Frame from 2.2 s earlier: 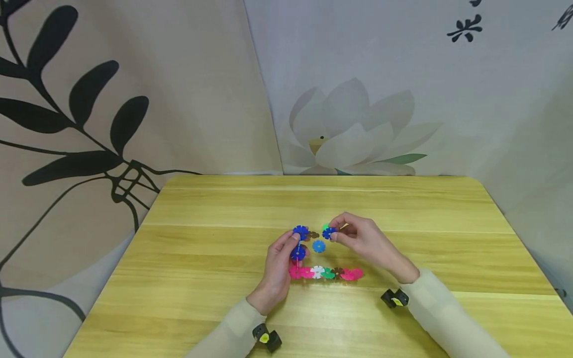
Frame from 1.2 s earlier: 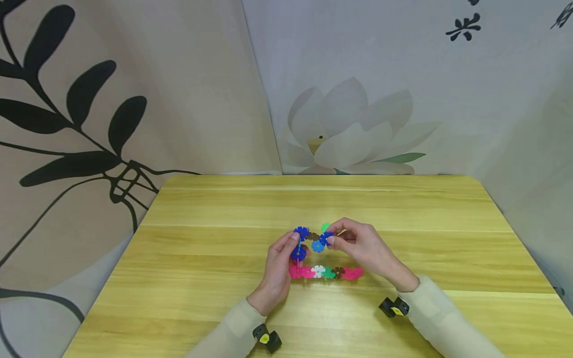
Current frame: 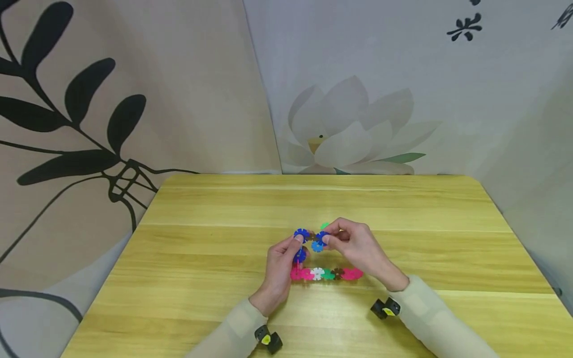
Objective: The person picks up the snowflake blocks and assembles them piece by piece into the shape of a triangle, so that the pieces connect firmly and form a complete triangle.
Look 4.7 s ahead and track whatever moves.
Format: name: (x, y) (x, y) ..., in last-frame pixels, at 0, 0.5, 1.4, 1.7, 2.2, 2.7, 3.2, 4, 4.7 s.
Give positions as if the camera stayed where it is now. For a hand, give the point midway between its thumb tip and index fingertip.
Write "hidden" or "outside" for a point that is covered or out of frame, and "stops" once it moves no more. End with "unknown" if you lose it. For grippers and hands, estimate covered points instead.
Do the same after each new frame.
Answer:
light blue snowflake block: (318, 247) (318, 247) (318, 247) (316, 247) (320, 246) (330, 241) stops
left hand: (299, 236) (295, 232) (288, 232) (287, 233) (288, 233) (290, 234) (291, 235) stops

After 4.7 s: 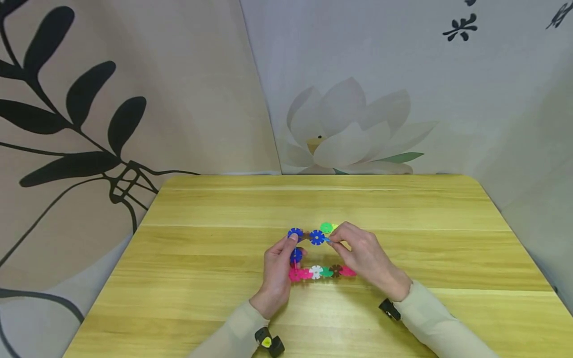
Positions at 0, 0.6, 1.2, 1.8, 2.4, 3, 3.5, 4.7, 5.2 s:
bright green snowflake block: (326, 228) (326, 228) (326, 228) (326, 228) (326, 228) (326, 227) (326, 227) (335, 233) (339, 239)
right hand: (325, 244) (325, 246) (323, 246) (326, 238) (324, 229) (318, 228) (317, 230) (327, 232) (331, 238)

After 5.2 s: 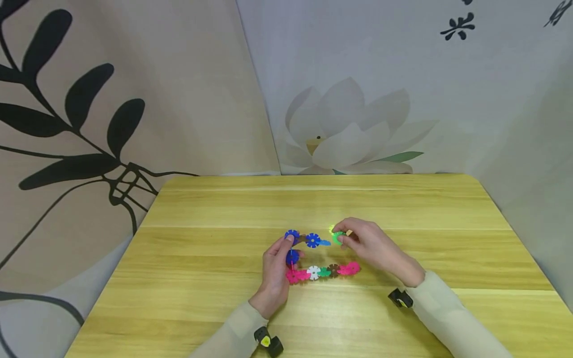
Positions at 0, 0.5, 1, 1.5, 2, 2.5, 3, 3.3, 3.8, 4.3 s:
left hand: (290, 235) (289, 236) (291, 237) (291, 237) (292, 239) (290, 237) (290, 237) (294, 235) (305, 237) (309, 242)

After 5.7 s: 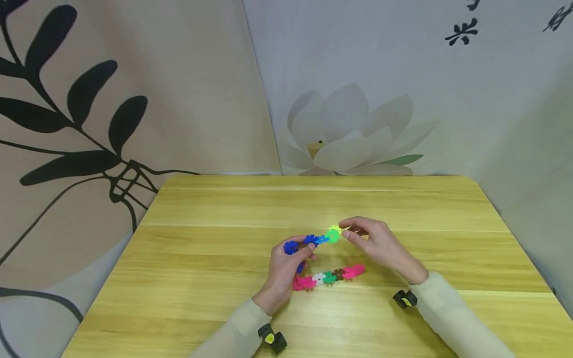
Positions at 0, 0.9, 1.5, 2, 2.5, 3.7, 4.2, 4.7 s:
yellow snowflake block: (336, 229) (336, 229) (340, 230) (343, 231) stops

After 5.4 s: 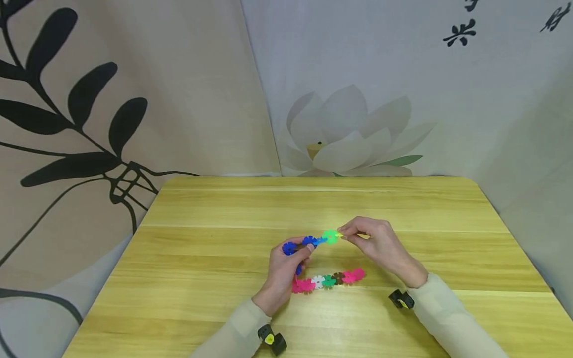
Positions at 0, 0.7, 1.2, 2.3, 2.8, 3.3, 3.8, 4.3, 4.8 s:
multicolored snowflake block chain: (309, 284) (309, 284) (306, 281) (307, 282) (307, 282) (309, 278) (311, 276) (315, 272) (318, 270)
dark blue snowflake block: (309, 242) (308, 241) (305, 237) (305, 237) (302, 236) (299, 234) (297, 235) (297, 237) (296, 241)
light blue snowflake block: (321, 241) (320, 240) (316, 236) (315, 235) (312, 233) (310, 232) (306, 230) (306, 231) (305, 235)
bright green snowflake block: (330, 237) (330, 237) (326, 234) (324, 232) (322, 230) (319, 229) (315, 226) stops
yellow snowflake block: (340, 235) (339, 236) (337, 232) (335, 230) (332, 227) (330, 225) (325, 221) stops
left hand: (306, 244) (306, 243) (302, 240) (300, 239) (298, 237) (295, 235) (280, 230) (280, 234) (283, 240)
right hand: (339, 238) (336, 239) (336, 236) (348, 261) (346, 260) (343, 245) (340, 234) (337, 226) (334, 221)

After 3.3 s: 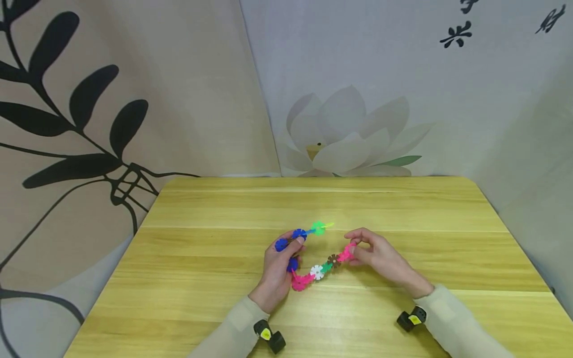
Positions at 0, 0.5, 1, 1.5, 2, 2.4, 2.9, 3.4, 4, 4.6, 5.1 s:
multicolored snowflake block chain: (309, 278) (311, 276) (315, 272) (318, 270) (328, 276) (331, 278) stops
dark blue snowflake block: (299, 235) (297, 235) (297, 237) (296, 242) (300, 257) (300, 261) stops
light blue snowflake block: (310, 232) (306, 230) (306, 231) (305, 235) (305, 248) (304, 251) (306, 252) (308, 253) (308, 253) hidden hidden
bright green snowflake block: (319, 229) (315, 226) (314, 227) (312, 229) (310, 238) (308, 242) (310, 243) stops
yellow snowflake block: (329, 225) (325, 221) (324, 222) (321, 223) (317, 230) (313, 233) stops
left hand: (295, 235) (280, 230) (280, 235) (283, 240) (295, 244) (301, 246) (302, 241) (304, 242) (304, 243) (310, 246) (311, 247)
right hand: (343, 245) (340, 234) (337, 226) (334, 221) (329, 221) (327, 223) (325, 223) (323, 223) (319, 223) stops

